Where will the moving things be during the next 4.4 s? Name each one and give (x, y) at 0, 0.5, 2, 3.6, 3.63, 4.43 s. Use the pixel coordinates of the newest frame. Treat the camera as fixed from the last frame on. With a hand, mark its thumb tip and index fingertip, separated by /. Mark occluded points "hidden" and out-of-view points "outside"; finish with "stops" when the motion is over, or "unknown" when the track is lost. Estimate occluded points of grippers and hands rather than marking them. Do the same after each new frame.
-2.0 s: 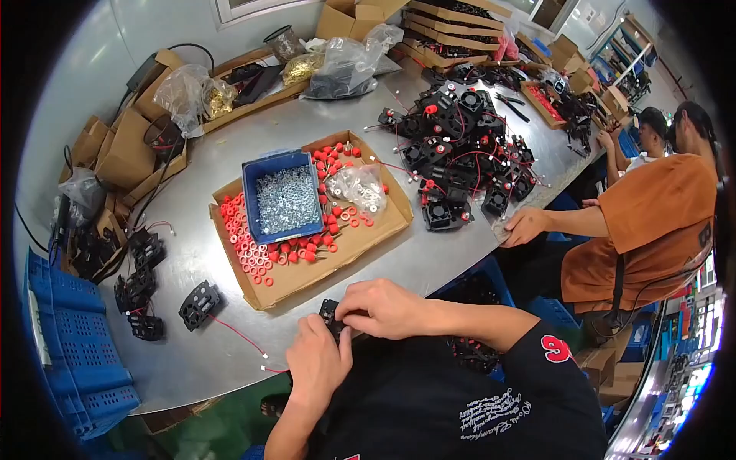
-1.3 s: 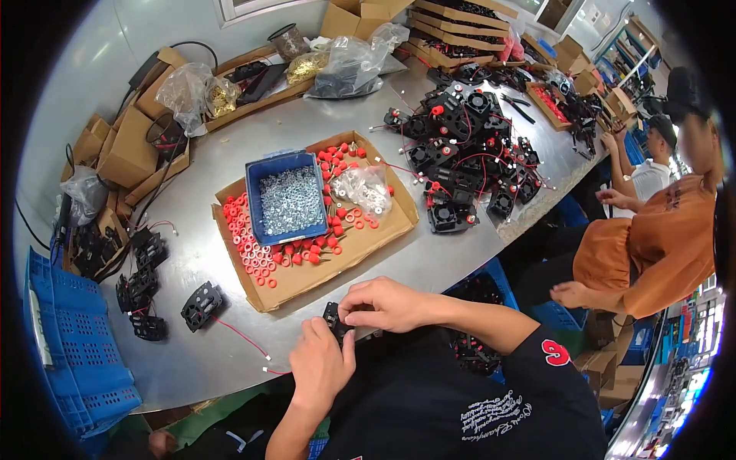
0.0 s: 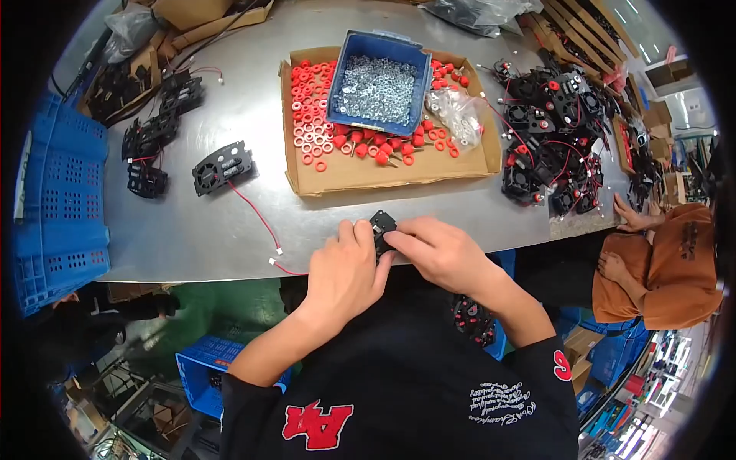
right hand: (404, 252)/(395, 242) (404, 235)/(402, 231) (413, 262)/(401, 251) (406, 250)/(402, 239) (405, 250)/(404, 240) (404, 256)/(407, 238)

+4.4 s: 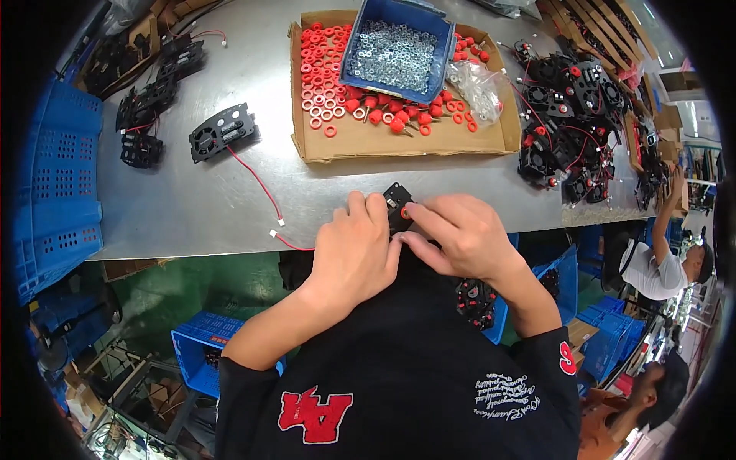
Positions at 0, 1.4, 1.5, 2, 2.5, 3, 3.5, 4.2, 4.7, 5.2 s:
black fan assembly with red wire: (396, 208) (616, 89) (603, 78) hidden hidden hidden hidden hidden hidden hidden
black fan assembly with red wire: (223, 132) (223, 132) (223, 132) (239, 156) (403, 182) (300, 240) (321, 257) (397, 280) (326, 268) (331, 272)
left hand: (394, 238)/(372, 214) (323, 189)/(301, 158) (267, 166)/(247, 129) (209, 134)/(237, 133) (365, 279)/(360, 255) (327, 259)/(324, 234) (296, 221)/(341, 240) (388, 255)/(396, 231) (316, 245)/(324, 225) (323, 250)/(336, 233)
right hand: (415, 232)/(421, 214) (611, 85)/(626, 82) (598, 79)/(625, 74) (411, 231)/(417, 192) (382, 210)/(403, 188) (449, 69)/(454, 65) (468, 41)/(466, 31) (397, 230)/(383, 241) (331, 96)/(327, 91) (342, 71)/(345, 72)

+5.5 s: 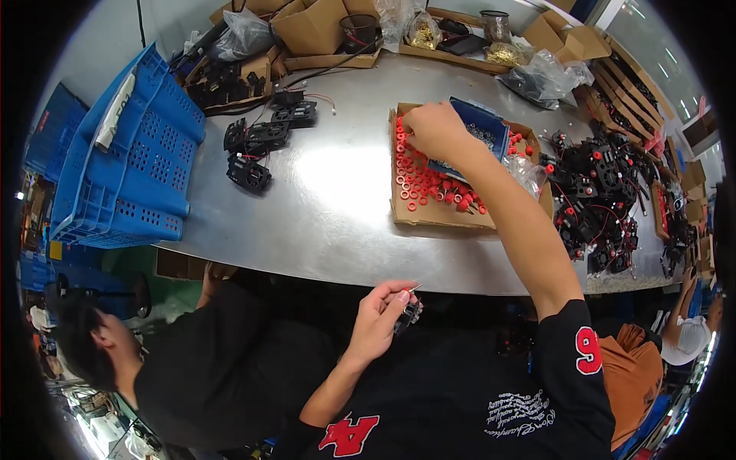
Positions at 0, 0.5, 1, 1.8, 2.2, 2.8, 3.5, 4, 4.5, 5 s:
black fan assembly with red wire: (406, 314) (399, 310) (406, 314) (408, 300) (418, 308) (430, 278) (431, 272) stops
red-capped terminal post: hidden hidden (420, 283) (433, 291) (427, 291) (436, 275) (438, 270) stops
left hand: (407, 292)/(418, 283) (398, 284)/(407, 276) (407, 284)/(417, 289) (391, 278)/(418, 272) (420, 299)/(430, 282) (441, 293)/(422, 262) (438, 284)/(426, 257) (441, 283)/(432, 255) stops
right hand: (419, 133)/(417, 133) (415, 140)/(411, 134) (434, 286)/(425, 271) (436, 298)/(434, 276) (440, 298)/(432, 279) (449, 282)/(453, 261) (472, 261)/(476, 246) (427, 200)/(428, 199) (434, 200)/(434, 193) (453, 276)/(451, 261)

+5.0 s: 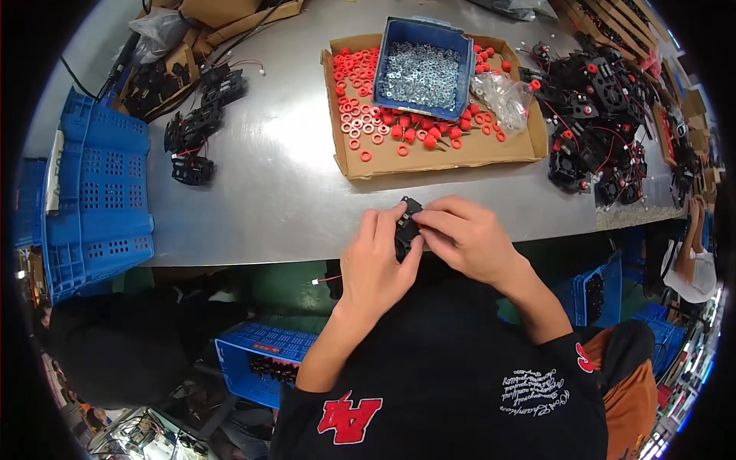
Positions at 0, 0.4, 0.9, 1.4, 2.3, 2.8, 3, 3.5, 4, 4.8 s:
right hand: (431, 231)/(424, 215) (510, 103)/(510, 96) (506, 104)/(509, 100) (520, 99)/(521, 100) (440, 124)/(445, 120) (437, 80)/(436, 84) (437, 73)/(436, 69) (439, 222)/(434, 214) (437, 230)/(431, 215) (433, 229)/(426, 213)

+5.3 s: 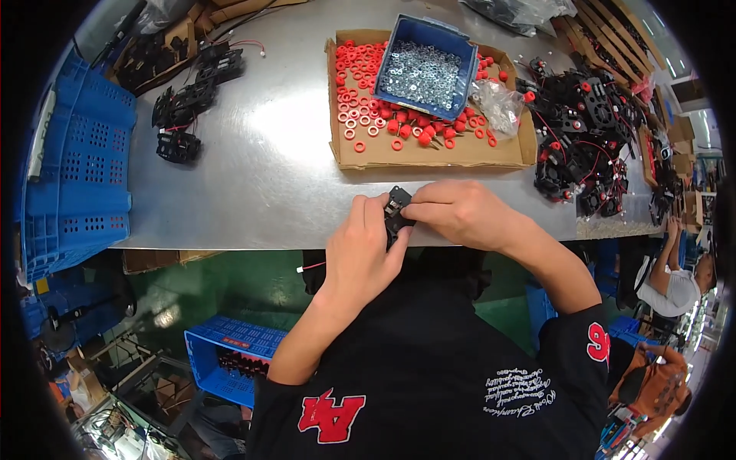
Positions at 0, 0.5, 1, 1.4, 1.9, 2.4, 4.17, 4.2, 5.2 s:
black fan assembly with red wire: (397, 214) (401, 211) (371, 214) (361, 214) (381, 213) (418, 231) hidden hidden hidden
black fan assembly with red wire: (178, 146) (178, 146) (178, 146) (178, 146) (178, 146) (178, 146) (363, 233) (378, 237) (371, 265)
left hand: (405, 231)/(388, 198) (407, 228)/(391, 195) (389, 226)/(372, 198) (384, 219)/(369, 194) (401, 225)/(383, 195) (429, 243)/(410, 208) (388, 255)/(364, 199) (401, 256)/(381, 190) (367, 231)/(394, 253)
right hand: (429, 222)/(415, 214) (433, 222)/(424, 211) (396, 222)/(399, 208) (383, 211)/(392, 202) (395, 226)/(410, 213) (429, 243)/(435, 206) (387, 225)/(395, 231) (390, 228)/(399, 235) (476, 124)/(478, 116)

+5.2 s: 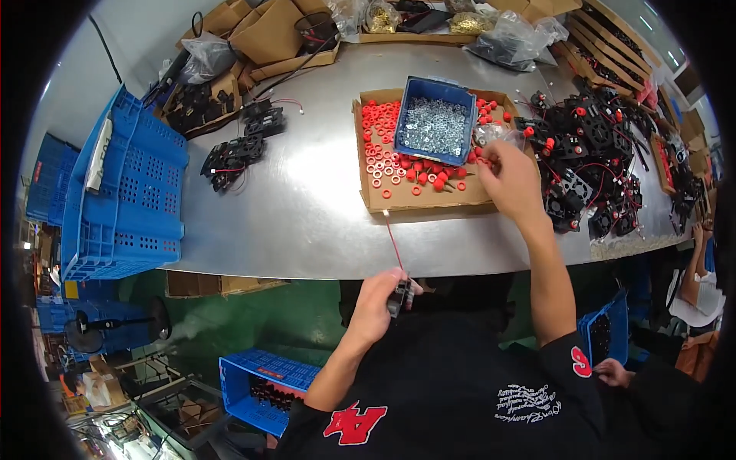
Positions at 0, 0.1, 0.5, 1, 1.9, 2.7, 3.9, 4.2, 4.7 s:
black fan assembly with red wire: (399, 298) (403, 300) (394, 302) (380, 263) (381, 313) (373, 301) (395, 300) (402, 271) (403, 277)
red-capped terminal post: hidden hidden hidden hidden hidden (377, 275) (400, 265) (442, 252) (416, 261)
left hand: (394, 266)/(417, 285) (402, 273)/(422, 279) (392, 276)/(409, 265) (374, 240)/(379, 229) (370, 277)/(385, 268) (371, 272)/(381, 265) (387, 260)/(401, 260) (409, 274)/(410, 254) (402, 267)/(412, 256)
right hand: (486, 167)/(487, 159) (475, 193)/(473, 183) (408, 274)/(398, 259) (401, 206)/(393, 195) (385, 289)/(380, 278) (409, 172)/(417, 168) (414, 263)/(400, 251) (444, 254)/(439, 235) (427, 266)/(426, 247)

